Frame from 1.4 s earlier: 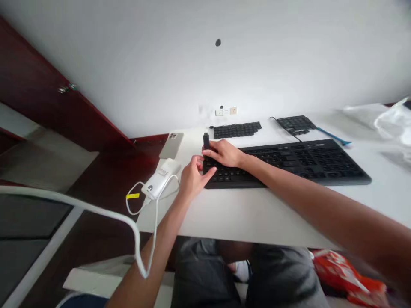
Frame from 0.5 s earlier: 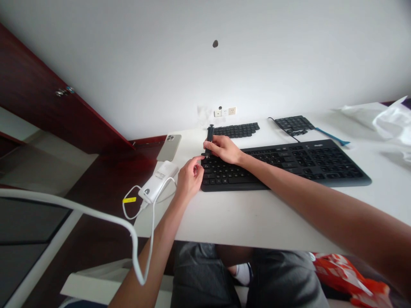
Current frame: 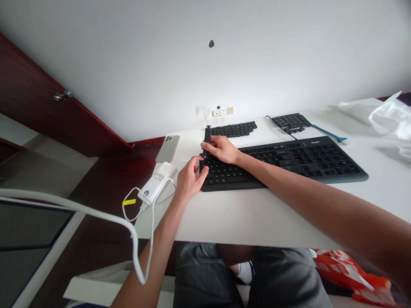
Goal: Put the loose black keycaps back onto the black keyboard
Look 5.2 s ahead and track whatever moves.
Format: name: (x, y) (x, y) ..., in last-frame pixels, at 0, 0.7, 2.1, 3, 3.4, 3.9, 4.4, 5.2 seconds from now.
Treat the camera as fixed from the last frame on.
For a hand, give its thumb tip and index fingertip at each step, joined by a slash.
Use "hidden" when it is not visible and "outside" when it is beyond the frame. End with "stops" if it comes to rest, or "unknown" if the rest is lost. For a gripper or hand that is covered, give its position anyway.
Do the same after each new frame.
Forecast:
black pen-shaped keycap puller: (207, 140) (209, 141) (211, 144) (205, 148) (204, 148) (203, 149) (203, 149) (208, 143)
left hand: (206, 167)/(203, 161) (212, 171)/(203, 161) stops
right hand: (201, 144)/(210, 151) (206, 146)/(209, 151) (208, 153)/(211, 145) (207, 158)/(203, 157) (205, 158)/(204, 158) (201, 158)/(209, 159) (203, 159)/(207, 161) (203, 155)/(206, 154)

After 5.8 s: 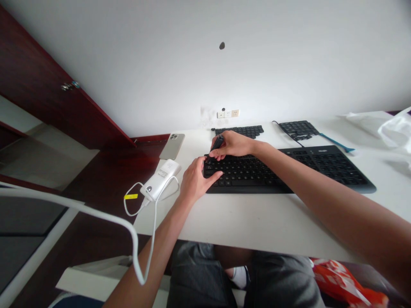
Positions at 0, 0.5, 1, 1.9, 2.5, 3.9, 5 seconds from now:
black pen-shaped keycap puller: (216, 145) (218, 144) (210, 149) (204, 149) (205, 151) (207, 150) (209, 150)
right hand: (209, 157)/(213, 156) (209, 156)/(213, 156) (205, 161)/(211, 158) (199, 157)/(209, 152) (205, 159)/(209, 157) stops

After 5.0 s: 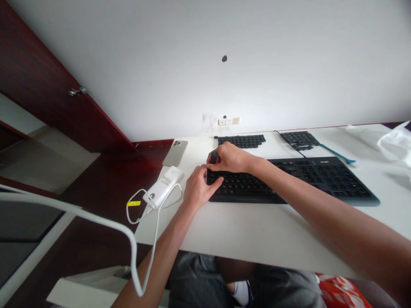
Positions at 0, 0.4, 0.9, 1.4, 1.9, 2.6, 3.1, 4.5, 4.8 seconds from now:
left hand: (220, 178)/(211, 174) (216, 172)/(211, 163) (215, 171)/(213, 162) (216, 171)/(213, 163) stops
right hand: (209, 167)/(215, 168) (207, 172)/(213, 169) (207, 167)/(208, 169) (208, 170)/(208, 170) (208, 168)/(207, 169) (208, 170)/(208, 169) (209, 170)/(211, 166) (213, 166)/(211, 164) (211, 168)/(208, 165)

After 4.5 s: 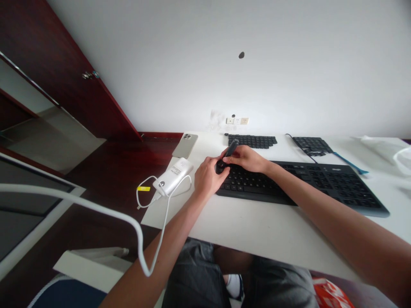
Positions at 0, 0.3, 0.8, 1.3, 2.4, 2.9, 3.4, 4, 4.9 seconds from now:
left hand: (227, 168)/(222, 159) (226, 168)/(221, 161) (227, 167)/(221, 158) (223, 167)/(222, 160) (213, 166)/(215, 159) (217, 166)/(217, 164) (216, 165)/(216, 160) (214, 167)/(219, 160) (219, 166)/(220, 162)

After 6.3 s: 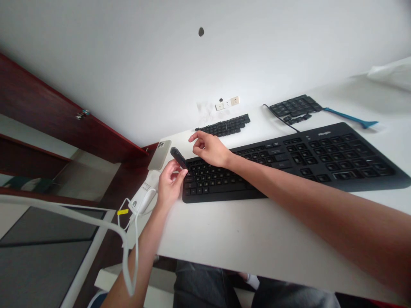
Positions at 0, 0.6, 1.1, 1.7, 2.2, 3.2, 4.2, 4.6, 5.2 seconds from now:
black pen-shaped keycap puller: (179, 158) (194, 161) (179, 158) (178, 158) (178, 160) (176, 159) (180, 157) (174, 159) (171, 161)
left hand: (186, 169)/(184, 160) (191, 168)/(191, 162) (186, 168)/(186, 162) (186, 168)/(185, 164) (186, 169)/(186, 164) (187, 167)/(185, 161) (187, 146)/(186, 159) (180, 142)/(176, 162) (174, 145)/(171, 162)
right hand: (197, 150)/(190, 144) (197, 153)/(190, 150) (197, 152)/(190, 151) stops

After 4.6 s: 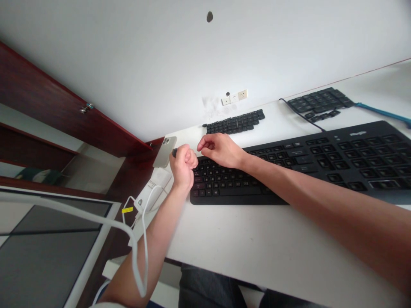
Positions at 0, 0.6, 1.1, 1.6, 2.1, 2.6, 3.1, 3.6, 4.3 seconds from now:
small black keycap: hidden hidden hidden (194, 163) (194, 163) (194, 163) (194, 163) (194, 162) (195, 150)
left hand: (189, 140)/(184, 161) (182, 143)/(179, 161) (171, 139)/(171, 158) (166, 145)/(166, 159) (167, 146)/(168, 160) (166, 146)/(168, 160) (168, 147)/(169, 160) (165, 147)/(167, 159) (165, 145)/(170, 154)
right hand: (206, 151)/(200, 152) (205, 151)/(200, 153) (205, 152)/(200, 153) (202, 163)/(194, 156) (194, 170)/(195, 164) (196, 169)/(195, 162) (197, 169)/(195, 161) (196, 169)/(196, 160) (195, 157)/(200, 151)

